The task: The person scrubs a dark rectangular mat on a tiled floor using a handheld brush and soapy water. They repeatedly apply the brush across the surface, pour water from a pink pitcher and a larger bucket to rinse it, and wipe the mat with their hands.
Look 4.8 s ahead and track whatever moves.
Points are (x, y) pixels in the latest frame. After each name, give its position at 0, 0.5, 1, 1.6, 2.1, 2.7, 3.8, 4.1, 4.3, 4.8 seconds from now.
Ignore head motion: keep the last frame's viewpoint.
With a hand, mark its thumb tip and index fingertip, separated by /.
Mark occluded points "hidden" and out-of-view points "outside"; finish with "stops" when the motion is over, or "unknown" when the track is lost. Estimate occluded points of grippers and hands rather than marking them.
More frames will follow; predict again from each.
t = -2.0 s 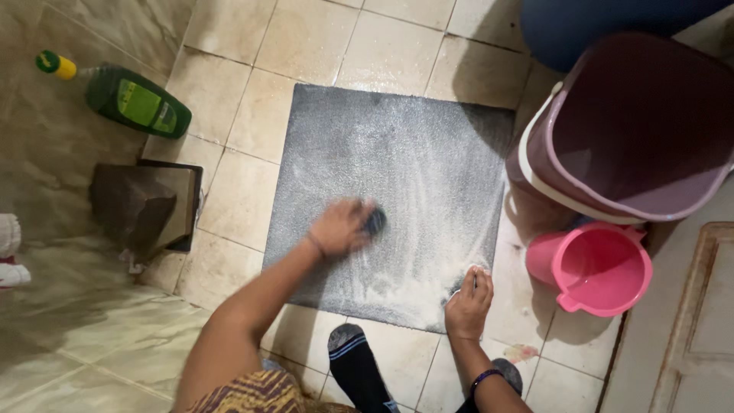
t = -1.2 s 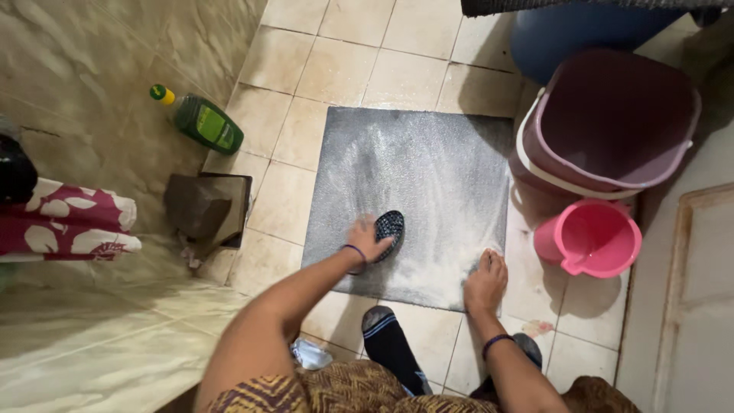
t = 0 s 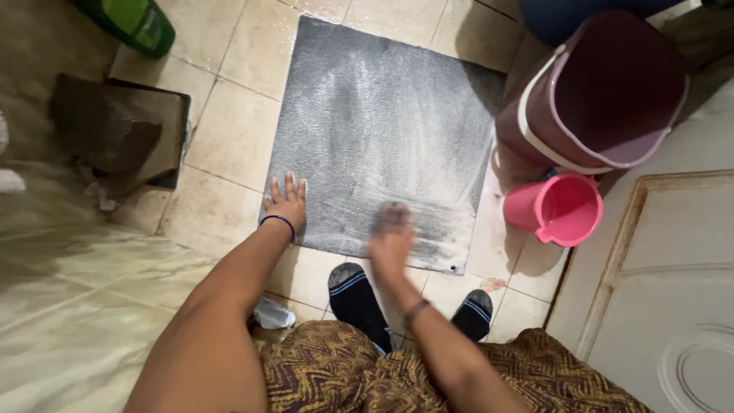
black and green scrub brush: (395, 223) (454, 242) (336, 216) (408, 218) (440, 207) (329, 166) (466, 155) (406, 138) (307, 138) (478, 136)
right hand: (370, 240)/(388, 205) (431, 253)/(454, 222) (328, 233)/(343, 197) (383, 223)/(415, 201) (415, 216)/(444, 184) (325, 186)/(331, 153) (443, 163)/(475, 138) (394, 140)/(411, 127) (306, 161)/(305, 121) (452, 142)/(479, 119)

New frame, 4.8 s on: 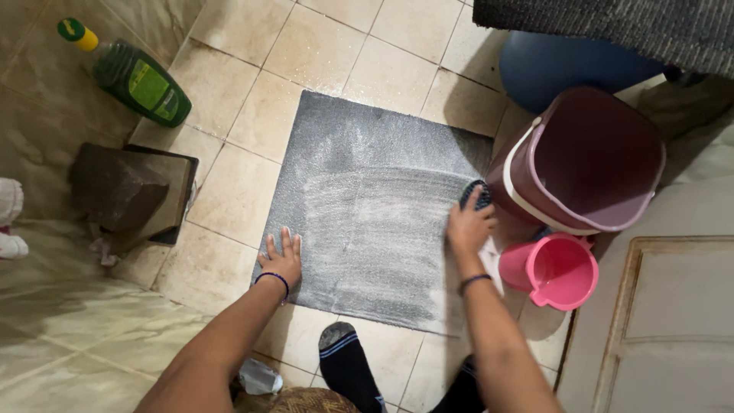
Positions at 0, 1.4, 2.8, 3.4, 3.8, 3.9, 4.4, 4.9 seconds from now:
black and green scrub brush: (475, 200) (424, 144) (307, 147) (466, 196) (461, 210) (473, 168) (476, 211) (481, 178)
left hand: (285, 300)/(296, 237) (283, 297)/(294, 240) (285, 276)/(292, 237) (286, 295)/(297, 233) (286, 297)/(298, 235) (285, 294)/(297, 236) (286, 297)/(297, 237) (289, 289)/(298, 236)
right hand: (450, 204)/(475, 184) (413, 153)/(421, 134) (311, 162)/(312, 131) (446, 203)/(472, 185) (442, 212)/(468, 193) (453, 173)/(480, 155) (458, 218)/(485, 203) (459, 184)/(484, 164)

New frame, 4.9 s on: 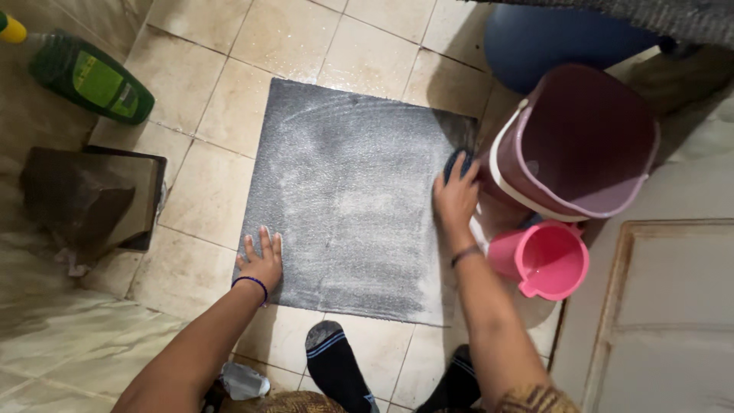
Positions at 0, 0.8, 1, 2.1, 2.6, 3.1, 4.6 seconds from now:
black and green scrub brush: (460, 168) (445, 268) (453, 205) (326, 271) (406, 245) (402, 193) (272, 130)
left hand: (269, 291)/(276, 235) (270, 295)/(278, 236) (272, 280)/(281, 236) (264, 304)/(271, 239) (270, 265)/(273, 238) (264, 287)/(270, 237) (259, 281)/(267, 244)
right hand: (439, 175)/(463, 154) (425, 276)/(450, 256) (432, 214)/(455, 191) (320, 294)/(320, 270) (383, 247)/(414, 231) (390, 210)/(401, 183) (268, 154)/(268, 119)

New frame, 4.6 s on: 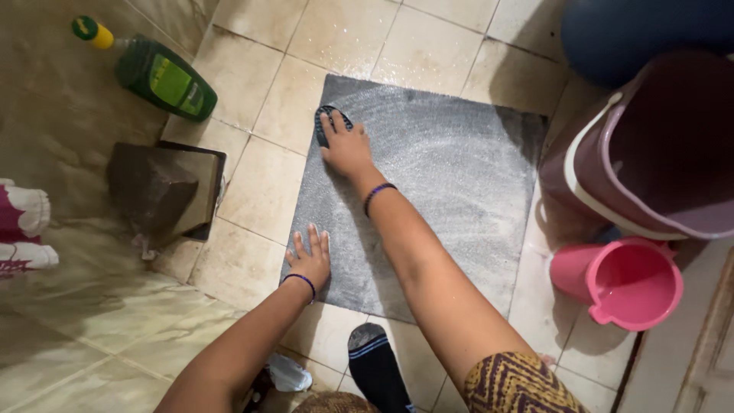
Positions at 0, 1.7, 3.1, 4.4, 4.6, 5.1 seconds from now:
black and green scrub brush: (333, 126) (394, 156) (331, 178) (337, 197) (440, 216) (412, 224)
left hand: (313, 273)/(322, 237) (320, 254)/(323, 227) (316, 269)/(323, 233) (320, 255)/(322, 230) (318, 261)/(323, 232) (316, 278)/(323, 232)
right hand: (328, 151)/(329, 115) (396, 175)/(392, 136) (325, 199)/(327, 167) (330, 220)/(331, 186) (422, 233)/(443, 204) (399, 236)/(409, 208)

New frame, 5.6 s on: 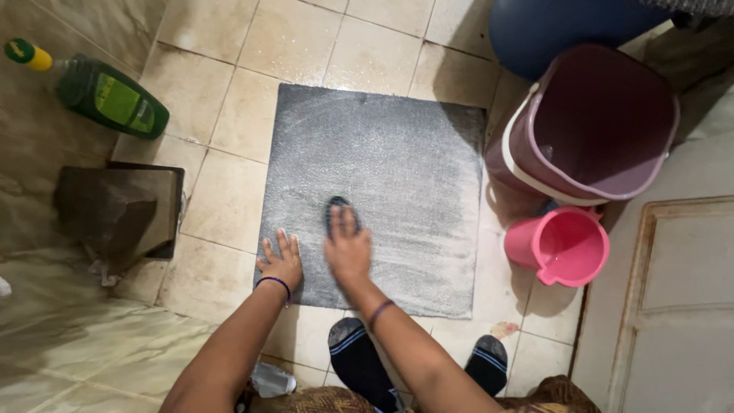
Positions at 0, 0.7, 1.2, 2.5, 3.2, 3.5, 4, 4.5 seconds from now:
black and green scrub brush: (339, 218) (362, 273) (448, 292) (468, 255) (452, 124) (450, 147) (424, 285) (422, 121)
left hand: (290, 281)/(292, 240) (289, 264)/(291, 235) (285, 302)/(288, 236) (286, 303)/(291, 241) (289, 289)/(292, 244) (287, 289)/(292, 243) (290, 282)/(295, 241) (290, 263)/(290, 241)
right hand: (328, 241)/(333, 214) (355, 290)/(362, 261) (423, 306)/(438, 279) (449, 264)/(475, 242) (433, 136)/(451, 110) (433, 162)/(451, 133) (407, 299)/(423, 272) (408, 136)/(421, 107)

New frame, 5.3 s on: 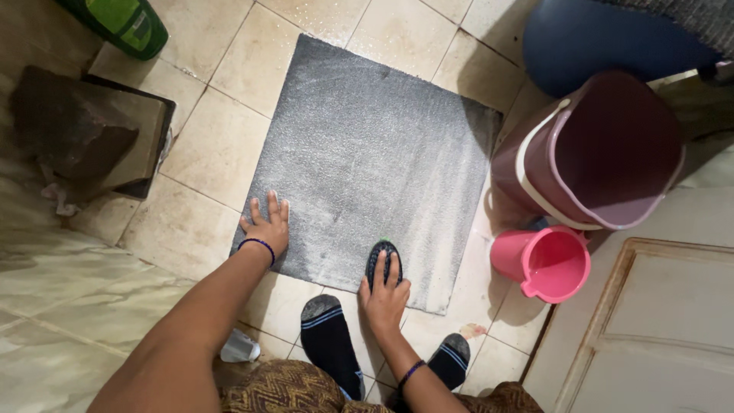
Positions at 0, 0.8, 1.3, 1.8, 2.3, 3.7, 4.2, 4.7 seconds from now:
black and green scrub brush: (383, 264) (422, 106) (375, 276) (400, 105) (404, 196) (431, 215) (426, 253) (475, 99)
left hand: (279, 226)/(284, 202) (277, 227)/(282, 203) (282, 225)/(287, 202) (279, 230)/(286, 203) (283, 224)/(288, 201) (271, 257)/(285, 203) (275, 235)/(285, 200) (275, 241)/(285, 200)
right hand: (366, 279)/(383, 252) (406, 122)/(422, 91) (359, 291)/(373, 264) (381, 118)/(401, 90) (390, 214)/(401, 184) (413, 225)/(435, 201) (403, 264)/(427, 244) (456, 114)/(477, 90)

